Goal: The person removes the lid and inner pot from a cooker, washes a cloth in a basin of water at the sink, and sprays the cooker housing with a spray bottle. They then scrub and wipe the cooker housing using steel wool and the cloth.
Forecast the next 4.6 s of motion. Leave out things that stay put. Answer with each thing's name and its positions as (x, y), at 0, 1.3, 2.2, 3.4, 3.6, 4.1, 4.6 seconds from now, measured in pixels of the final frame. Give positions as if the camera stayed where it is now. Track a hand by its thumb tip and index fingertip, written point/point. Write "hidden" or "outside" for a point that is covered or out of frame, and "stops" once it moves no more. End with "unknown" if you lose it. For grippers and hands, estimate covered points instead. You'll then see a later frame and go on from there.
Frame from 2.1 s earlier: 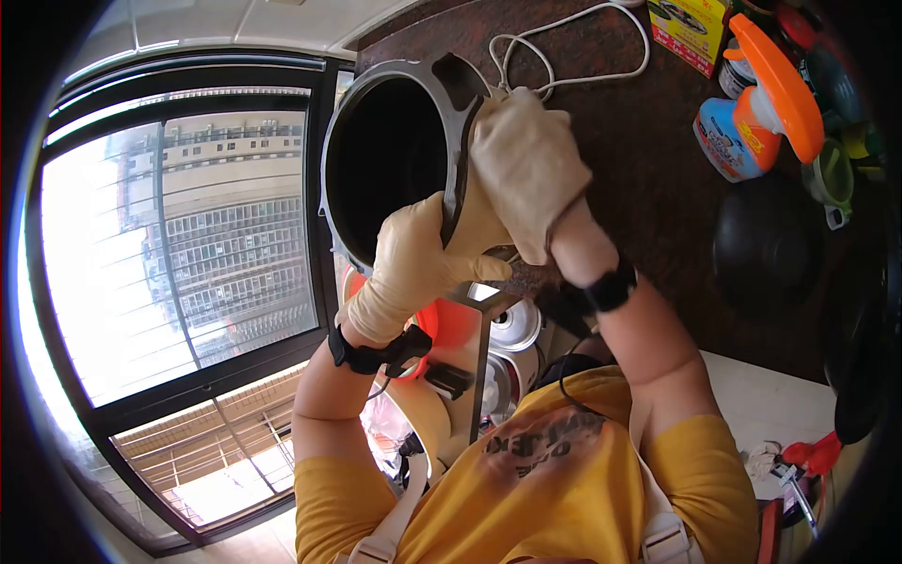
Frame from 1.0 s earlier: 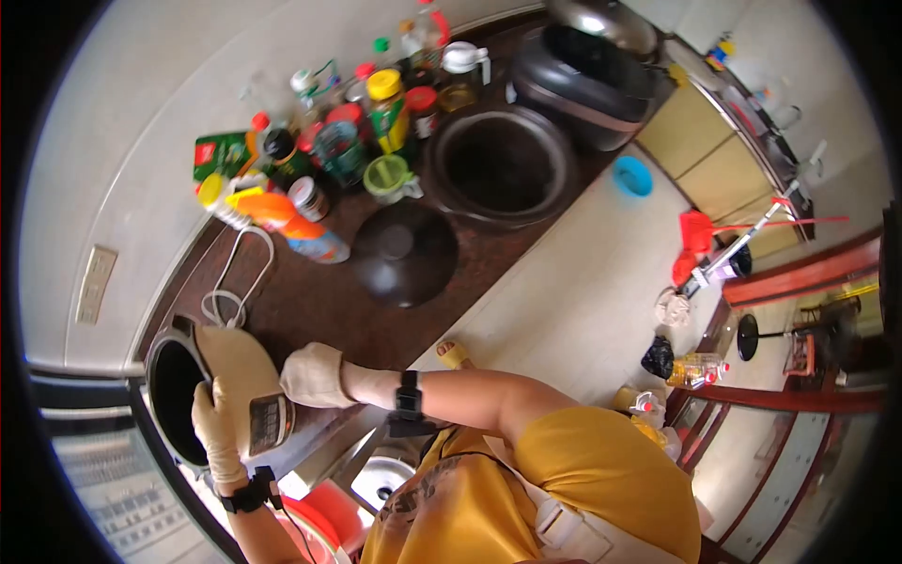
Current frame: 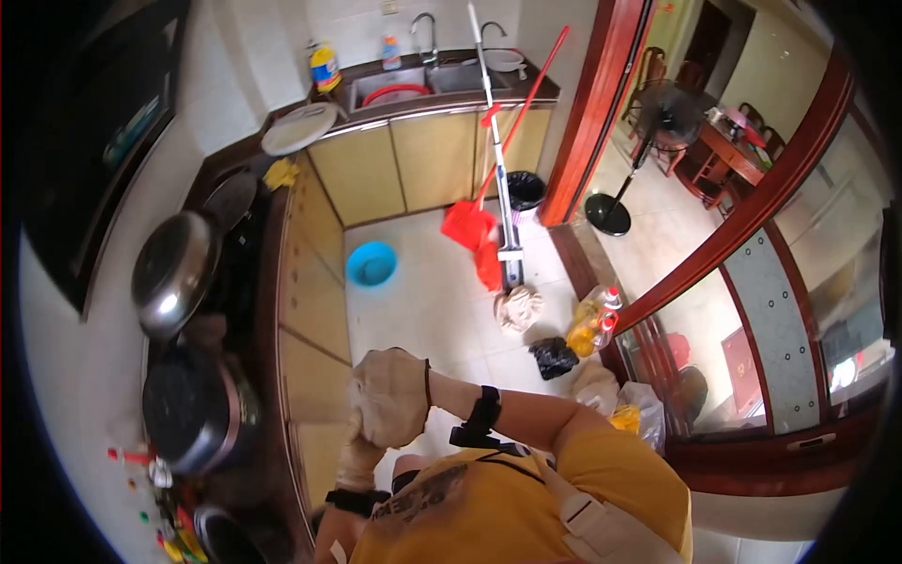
beige cloth with brown trim: (390, 396) (353, 226) (362, 196) (355, 171) (356, 182) (368, 208) (379, 277)
left hand: (350, 412)/(370, 392) (345, 221)/(347, 232) (355, 192)/(357, 204) (348, 166)/(347, 178) (352, 177)/(352, 190) (363, 204)/(366, 217) (375, 276)/(378, 282)
right hand: (377, 406)/(371, 395) (395, 95)/(389, 90) (388, 98)/(382, 100) (465, 124)/(468, 127) (461, 115)/(463, 119) (417, 68)/(411, 68) (348, 143)/(338, 147)

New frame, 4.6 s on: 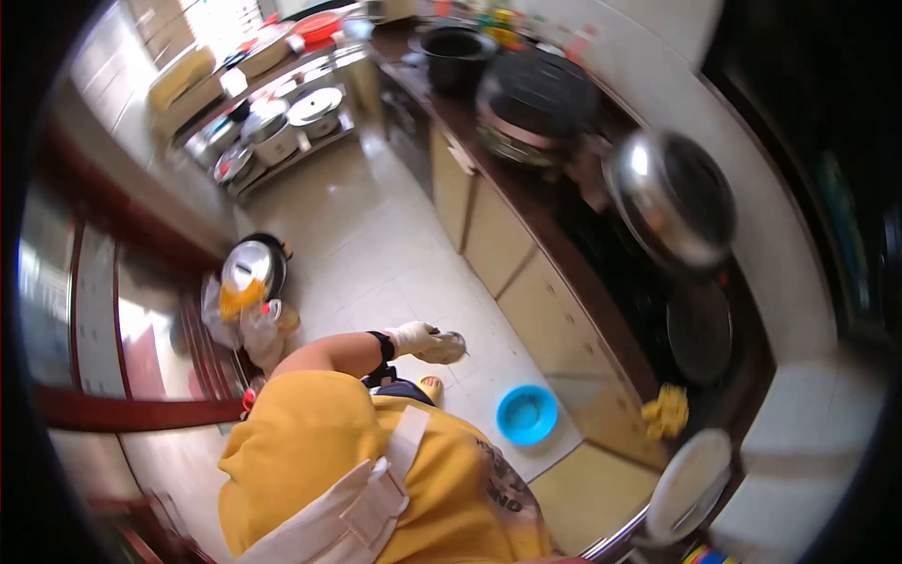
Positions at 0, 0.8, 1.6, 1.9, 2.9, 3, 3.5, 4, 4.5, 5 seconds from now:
beige cloth with brown trim: (444, 347) (336, 147) (333, 18) outside outside stops
steel wool scrubber: hidden (338, 95) (388, 14) outside outside stops
left hand: (447, 343)/(446, 344) (322, 142)/(334, 144) (336, 18)/(338, 17) outside outside stops
right hand: (600, 510)/(612, 498) (346, 96)/(337, 86) (387, 19)/(396, 7) (387, 2)/outside outside outside outside outside outside outside

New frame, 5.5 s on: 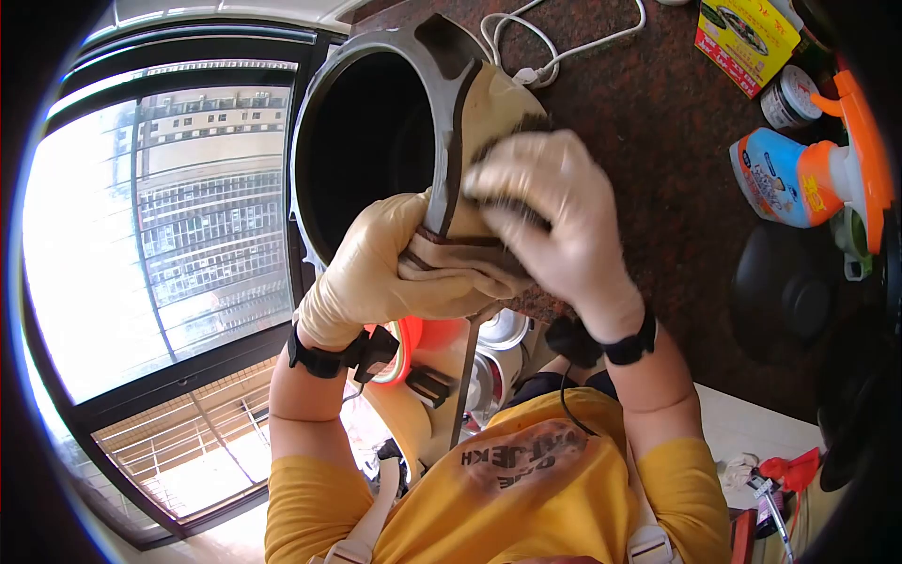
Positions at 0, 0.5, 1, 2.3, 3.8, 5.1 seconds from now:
beige cooker housing: (417, 144) (416, 142) (410, 143) (396, 140) stops
beige cloth with brown trim: (465, 268) (471, 264) (474, 263) (470, 254) (468, 257) (466, 250)
steel wool scrubber: (513, 172) (509, 134) (508, 90) (481, 109) (503, 160) (520, 146)
left hand: (469, 283)/(464, 226) (446, 274)/(446, 226) (449, 282)/(444, 229) (456, 242)/(451, 189) (443, 242)/(452, 182) (446, 235)/(448, 182)
right hand: (496, 190)/(483, 168) (492, 159)/(474, 157) (483, 117)/(466, 110) (476, 136)/(456, 131) (495, 158)/(479, 155) (505, 141)/(490, 115)

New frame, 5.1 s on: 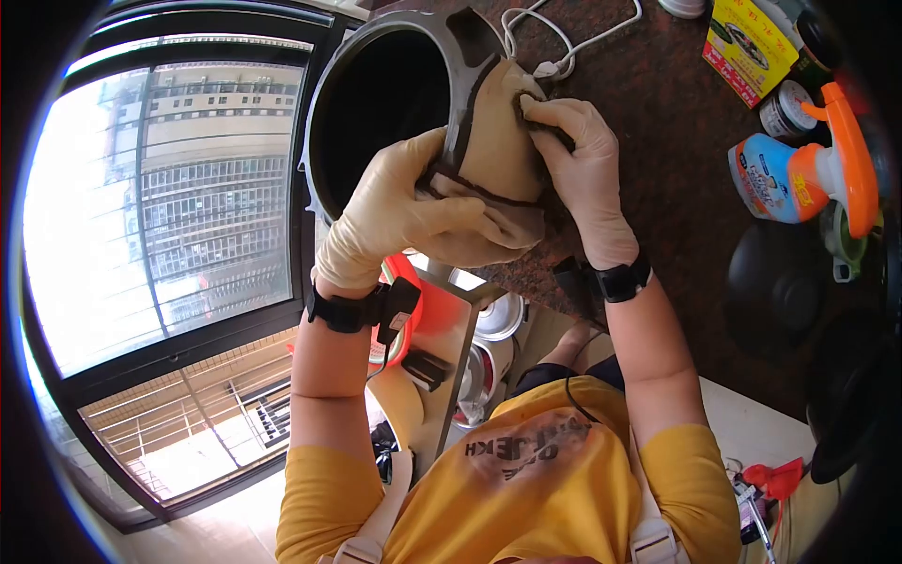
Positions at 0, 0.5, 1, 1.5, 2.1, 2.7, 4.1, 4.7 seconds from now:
beige cooker housing: (426, 120) (430, 117) (430, 120) (424, 119) (408, 127) (406, 127) (413, 136) (420, 116)
beige cloth with brown trim: (490, 219) (491, 216) (492, 216) (491, 216) (484, 213) (483, 217) (492, 245) (472, 141)
steel wool scrubber: (544, 130) (511, 120) (537, 124) (510, 109) (501, 82) (540, 60) (642, 212) (642, 212)
left hand: (475, 202)/(477, 156) (475, 198)/(477, 154) (475, 196)/(479, 153) (473, 195)/(478, 154) (475, 188)/(480, 152) (474, 189)/(480, 149) (478, 239)/(477, 227) (467, 235)/(450, 185)
right hand: (530, 125)/(520, 100) (505, 114)/(496, 95) (518, 119)/(519, 91) (483, 108)/(483, 82) (476, 80)/(487, 70) (513, 45)/(522, 33) (563, 259)/(578, 189) (454, 203)/(459, 176)

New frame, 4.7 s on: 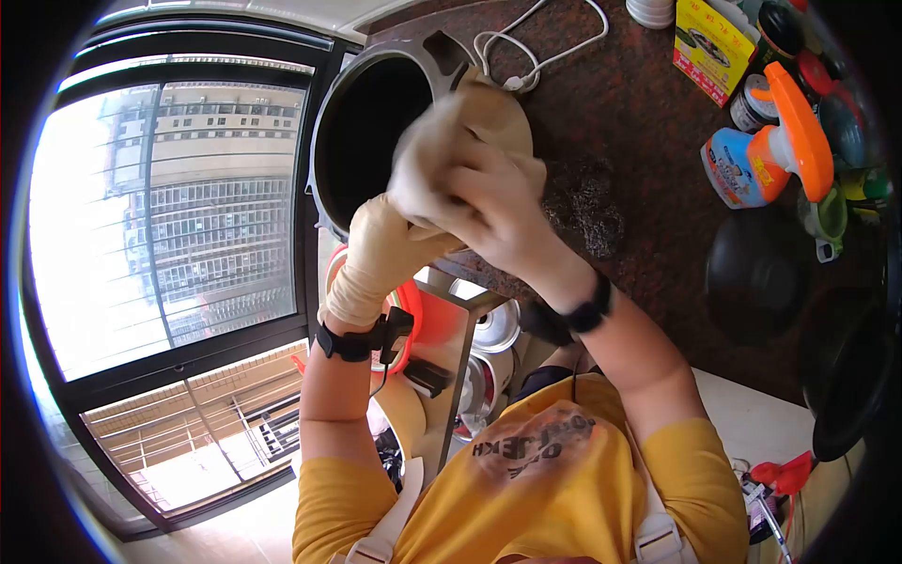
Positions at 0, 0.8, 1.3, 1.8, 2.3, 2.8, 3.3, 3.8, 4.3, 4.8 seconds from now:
beige cooker housing: (416, 134) (414, 148) (421, 144) (420, 144) (446, 137) (425, 138) (417, 162) (407, 184) (379, 227) (416, 212)
beige cloth with brown trim: (458, 152) (489, 91) (480, 105) (497, 112) (529, 131) (498, 110) (538, 190) (555, 187) (477, 265) (547, 190)
left hand: (458, 237)/(443, 193) (446, 215)/(433, 202) (443, 198)/(431, 199) (438, 194)/(426, 195) (419, 183)/(423, 195) (421, 171)/(424, 189) (404, 149)/(446, 184) (374, 259)/(363, 226) (446, 281)/(417, 276) (475, 256)/(439, 266)
right hand: (445, 203)/(448, 182) (466, 111)/(473, 97) (472, 85)/(482, 73) (497, 90)/(496, 84) (528, 106)/(525, 95) (485, 99)/(491, 87) (529, 160)/(531, 157) (553, 144)/(539, 139) (471, 254)/(477, 224) (543, 131)/(524, 115)

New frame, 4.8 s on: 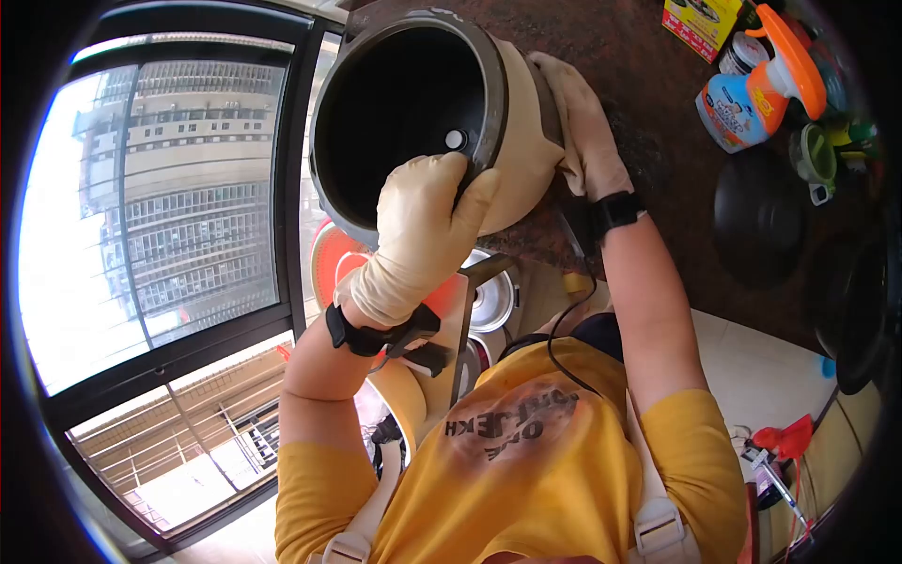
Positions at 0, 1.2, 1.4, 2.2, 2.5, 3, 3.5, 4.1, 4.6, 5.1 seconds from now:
beige cooker housing: (437, 127) (479, 63) (491, 58) (469, 54) (465, 50) (477, 49) (449, 67) (451, 95) (442, 104) (495, 68)
beige cloth with brown trim: (561, 124) (521, 72) (523, 136) (497, 141) (539, 115) (540, 29) (527, 49) (510, 183) (621, 128) (559, 164)
left hand: (500, 178)/(458, 195) (479, 36)/(510, 79) (473, 23)/(509, 77) (440, 34)/(482, 79) (444, 37)/(484, 78) (535, 81)/(499, 77) (488, 131)/(475, 110) (492, 94)/(486, 89) (452, 227)/(428, 133) (564, 89)/(522, 79)
right hand: (557, 63)/(533, 53) (480, 93)/(496, 38) (480, 199)/(479, 151) (479, 166)/(477, 141) (474, 150)/(483, 120) outside outside (528, 130)/(531, 113) (645, 85)/(635, 69) (522, 140)/(555, 95)

